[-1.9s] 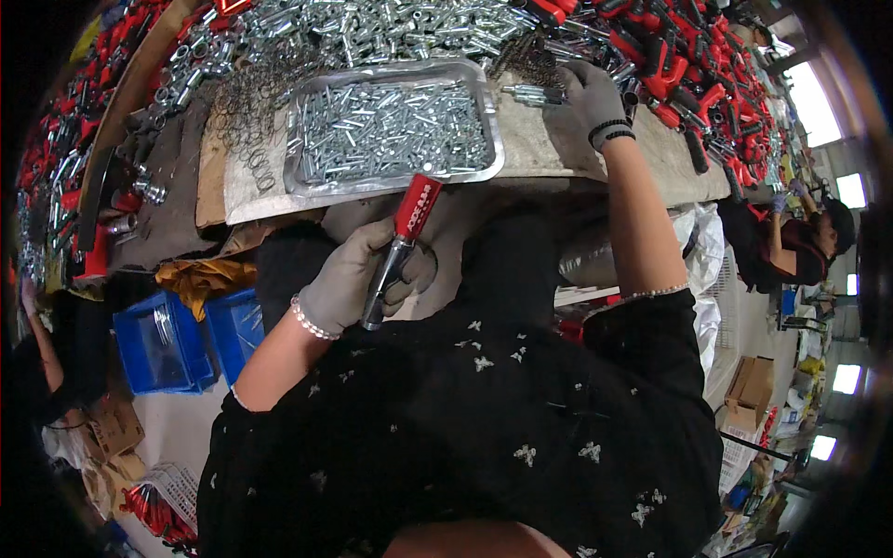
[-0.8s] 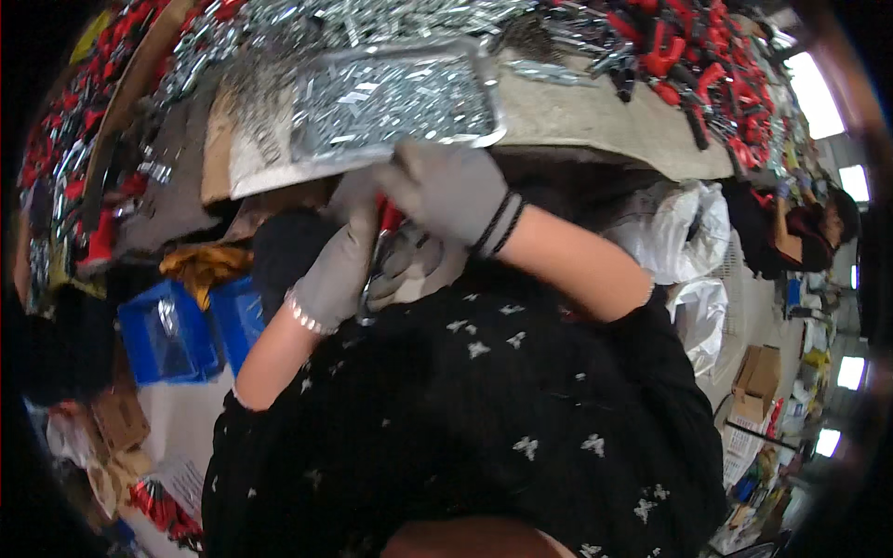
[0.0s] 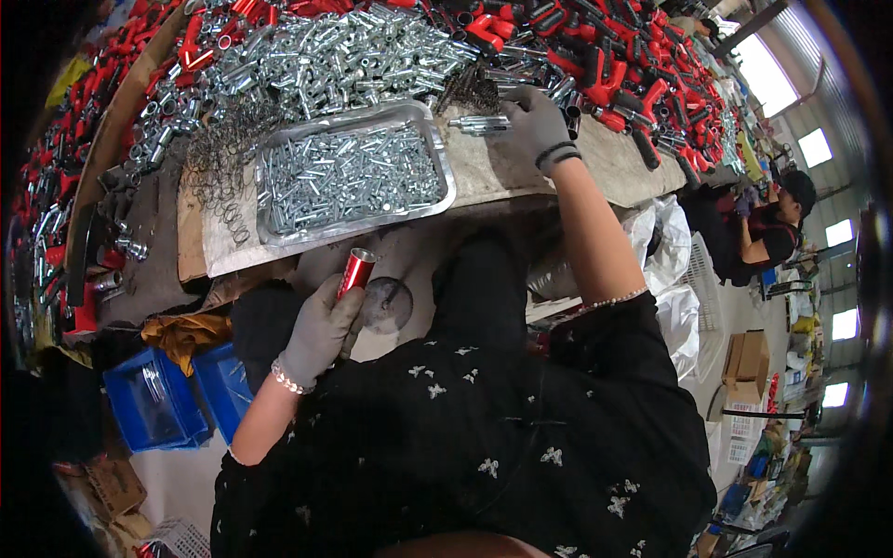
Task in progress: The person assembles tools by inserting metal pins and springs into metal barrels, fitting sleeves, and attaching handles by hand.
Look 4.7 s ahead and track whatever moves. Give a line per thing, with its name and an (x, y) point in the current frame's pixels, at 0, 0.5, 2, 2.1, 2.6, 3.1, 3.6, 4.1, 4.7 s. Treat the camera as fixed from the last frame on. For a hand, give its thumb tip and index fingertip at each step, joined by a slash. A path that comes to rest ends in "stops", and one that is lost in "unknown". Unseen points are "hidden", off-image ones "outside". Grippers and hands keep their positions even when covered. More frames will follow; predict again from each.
steel barrel with red sleeve: (347, 290) (374, 297) (330, 362) (324, 371) (339, 402) (308, 372) (303, 366) (339, 406) (306, 356)
red and black pistol-grip handle: hidden hidden (434, 311) (423, 329) (395, 353) (415, 341) (398, 293) (440, 376) (384, 270)
left hand: (358, 290)/(364, 295) (403, 305)/(386, 277) (362, 373)/(349, 346) (354, 382)/(350, 362) (349, 413)/(363, 415) (333, 381)/(312, 354) (335, 369)/(315, 341) (348, 416)/(364, 417) (338, 364)/(314, 334)
right hand: (507, 103)/(508, 98) (439, 273)/(435, 260) (454, 322)/(436, 283) (452, 326)/(418, 300) (412, 353)/(383, 357) (393, 345)/(386, 323) (406, 337)/(403, 235) (436, 361)/(388, 360) (399, 307)/(397, 208)

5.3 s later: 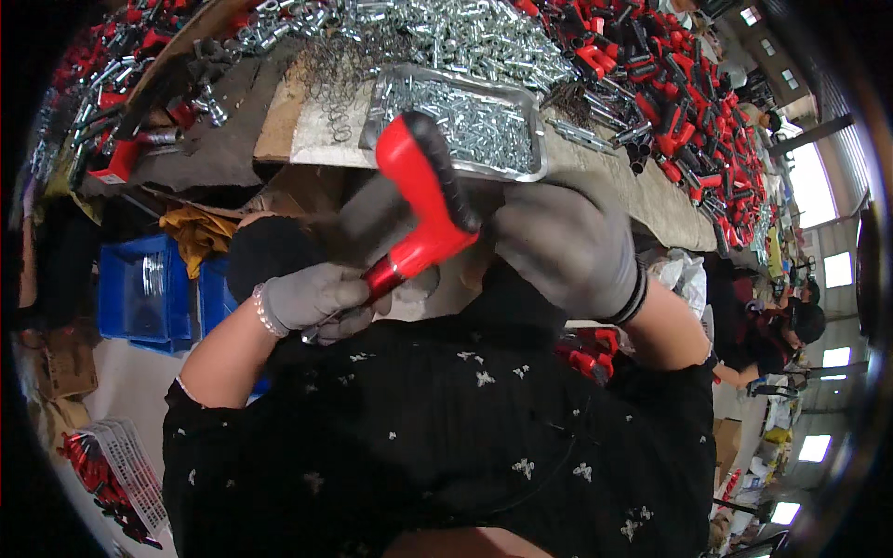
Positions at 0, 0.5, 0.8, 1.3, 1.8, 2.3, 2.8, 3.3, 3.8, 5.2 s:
steel barrel with red sleeve: (366, 289) (366, 293) (365, 283) (288, 231) (251, 214) (237, 228) (275, 240) (338, 298) (334, 318) (340, 316)
red and black pistol-grip handle: (435, 202) (466, 283) (454, 275) (172, 223) (183, 267) (173, 261) (197, 277) (241, 317) (221, 357) (237, 338)
grooved steel end cap: hidden hidden hidden hidden hidden hidden (329, 183) (403, 282) (417, 266) (419, 309)
steel nozzle insert: hidden hidden hidden hidden hidden hidden hidden hidden (420, 307) (439, 306)
left hand: (370, 299)/(378, 308) (382, 322)/(407, 264) (376, 291)/(390, 244) (278, 216)/(308, 193) (230, 204)/(261, 189) (215, 220)/(243, 209) (248, 231)/(287, 213) (320, 282)/(355, 277) (324, 312)/(349, 283) (342, 314)/(362, 300)
right hand: (508, 244)/(500, 210) (473, 290)/(454, 252) (464, 278)/(442, 245) (472, 55)/(478, 23) (470, 20)/(486, 19) (322, 32)/(328, 25) (327, 215)/(344, 199) (409, 304)/(408, 282) (415, 289)/(414, 272) (428, 322)/(426, 284)

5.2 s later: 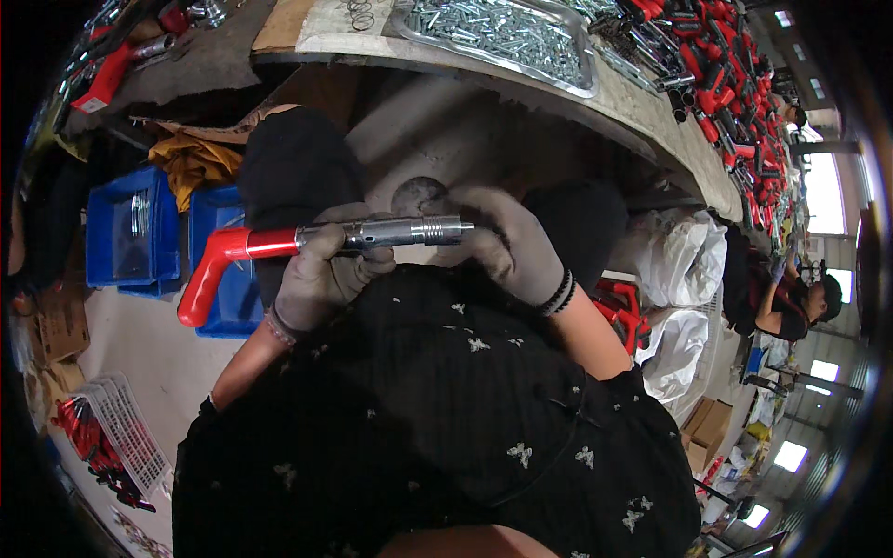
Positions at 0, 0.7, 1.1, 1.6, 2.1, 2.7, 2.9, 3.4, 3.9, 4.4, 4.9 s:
steel barrel with red sleeve: (342, 236) (343, 235) (422, 169) (455, 190) (464, 187) hidden hidden hidden (552, 291) (625, 409) hidden
red and black pistol-grip handle: (211, 265) (210, 263) (474, 75) (511, 176) (513, 168) hidden hidden hidden (582, 355) (642, 424) hidden
grooved steel end cap: (442, 230) (434, 230) (426, 212) (420, 197) (436, 195) hidden hidden hidden (540, 258) hidden hidden
left hand: (345, 233)/(371, 217) (338, 226)/(367, 213) (432, 203)/(434, 176) (425, 169)/(417, 142) (413, 143)/(389, 130) (457, 207)/(455, 200) (443, 218)/(446, 212) (432, 215)/(436, 206) (457, 223)/(478, 194) (444, 230)/(460, 183) (420, 244)/(433, 204)
right hand: (451, 247)/(453, 200) (467, 227)/(479, 175) (544, 165)/(495, 175) (513, 195)/(511, 178) (513, 184)/(518, 183) (464, 200)/(469, 196) (450, 208)/(455, 199) (462, 212)/(464, 203) (567, 382)/(591, 337) (636, 421)/(641, 423) (666, 208)/(668, 189)

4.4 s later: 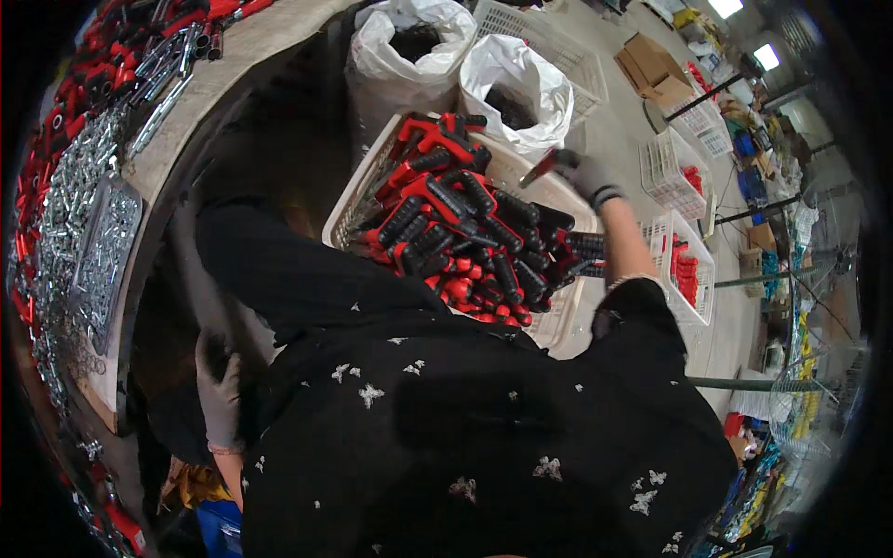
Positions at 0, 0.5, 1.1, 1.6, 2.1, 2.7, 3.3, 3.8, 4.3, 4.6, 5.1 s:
steel plunger pin: hidden hidden (189, 101) (104, 146) (97, 378) (142, 408) (193, 353) (162, 372) (84, 259) (79, 254) (72, 246)
wide wire coil spring: hidden hidden hidden hidden (76, 391) (119, 435) hidden hidden hidden hidden hidden
left hand: (235, 357)/(209, 327) (234, 386)/(213, 362) (69, 399)/(66, 391) (45, 297)/(44, 292) (76, 407)/(65, 378) (105, 445)/(102, 433) (187, 384)/(169, 374) (157, 414)/(153, 400) (93, 300)/(84, 279) (91, 273)/(80, 268) (86, 266)/(79, 265)
right hand: (553, 166)/(563, 158) (238, 137)/(228, 125) (206, 70)/(207, 69) (123, 91)/(124, 96) (100, 372)/(75, 369) (148, 393)/(113, 389) (93, 286)/(77, 278) (87, 265)/(83, 264) (68, 258)/(76, 266) (88, 220)/(74, 211) (84, 208)/(84, 202)

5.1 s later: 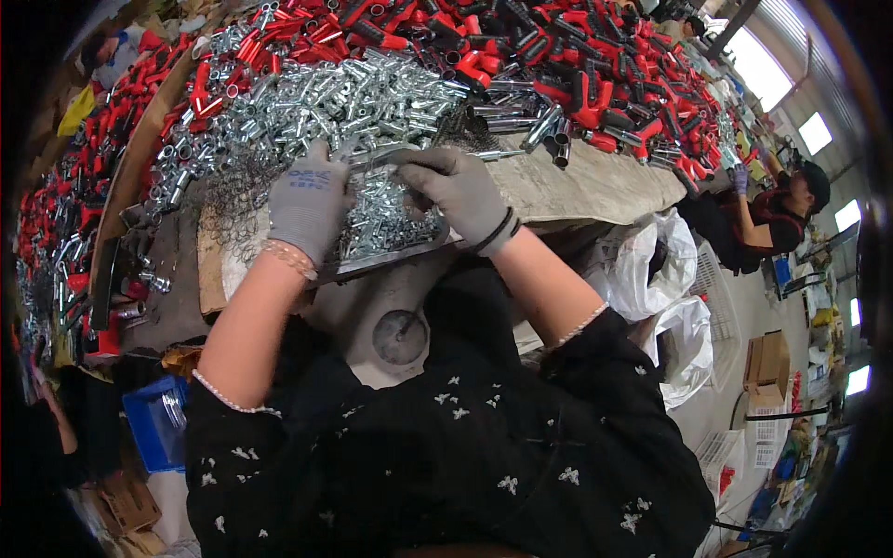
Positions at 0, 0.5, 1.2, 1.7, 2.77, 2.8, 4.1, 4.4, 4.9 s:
steel plunger pin: (337, 145) (337, 129) (338, 123) hidden (380, 336) (377, 336) (324, 376) hidden hidden
wide wire coil spring: hidden hidden hidden hidden (385, 331) (381, 330) (330, 366) hidden hidden
polished steel barrel: (541, 128) (541, 128) (541, 128) (541, 128) (551, 105) (548, 108) (381, 331) (346, 364) (332, 367)
left hand: (345, 190)/(337, 177) (332, 178)/(330, 163) (334, 172)/(329, 152) (336, 211)/(334, 181) (361, 349)/(352, 349) (356, 351)/(349, 352) (318, 383)/(306, 374) (342, 395)/(326, 372) (336, 383)/(317, 340)
right hand: (412, 168)/(408, 155) (414, 197)/(400, 190) (409, 160)/(406, 135) (380, 215)/(367, 198) (518, 144)/(520, 130) (534, 143)/(534, 136) (408, 311)/(405, 304) (374, 351)/(374, 342) (358, 357)/(352, 350)

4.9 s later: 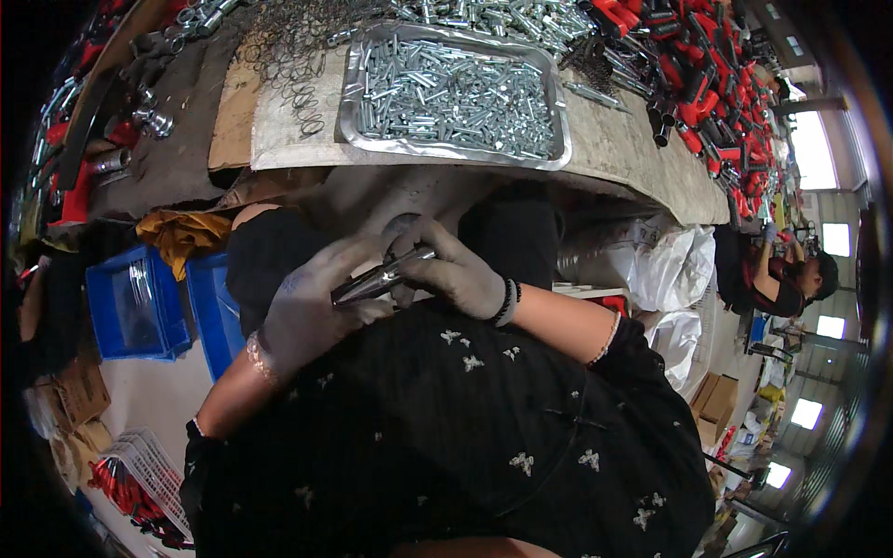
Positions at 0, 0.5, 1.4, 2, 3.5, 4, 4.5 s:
polished steel barrel: (382, 276) (355, 249) (340, 273) (345, 284) (235, 252) (388, 255) (502, 238)
red metal sleeve: hidden hidden hidden hidden outside (447, 218) (535, 199)
left hand: (376, 295)/(368, 236) (357, 269)/(351, 229) (355, 284)/(342, 242) (368, 296)/(363, 253) (260, 265)/(267, 257) (375, 251)/(380, 255) (477, 251)/(467, 248)
right hand: (411, 268)/(401, 256) (407, 105)/(409, 97) (383, 238)/(379, 232) (398, 269)/(394, 249) outside (466, 246)/(448, 179) (568, 189)/(518, 169)

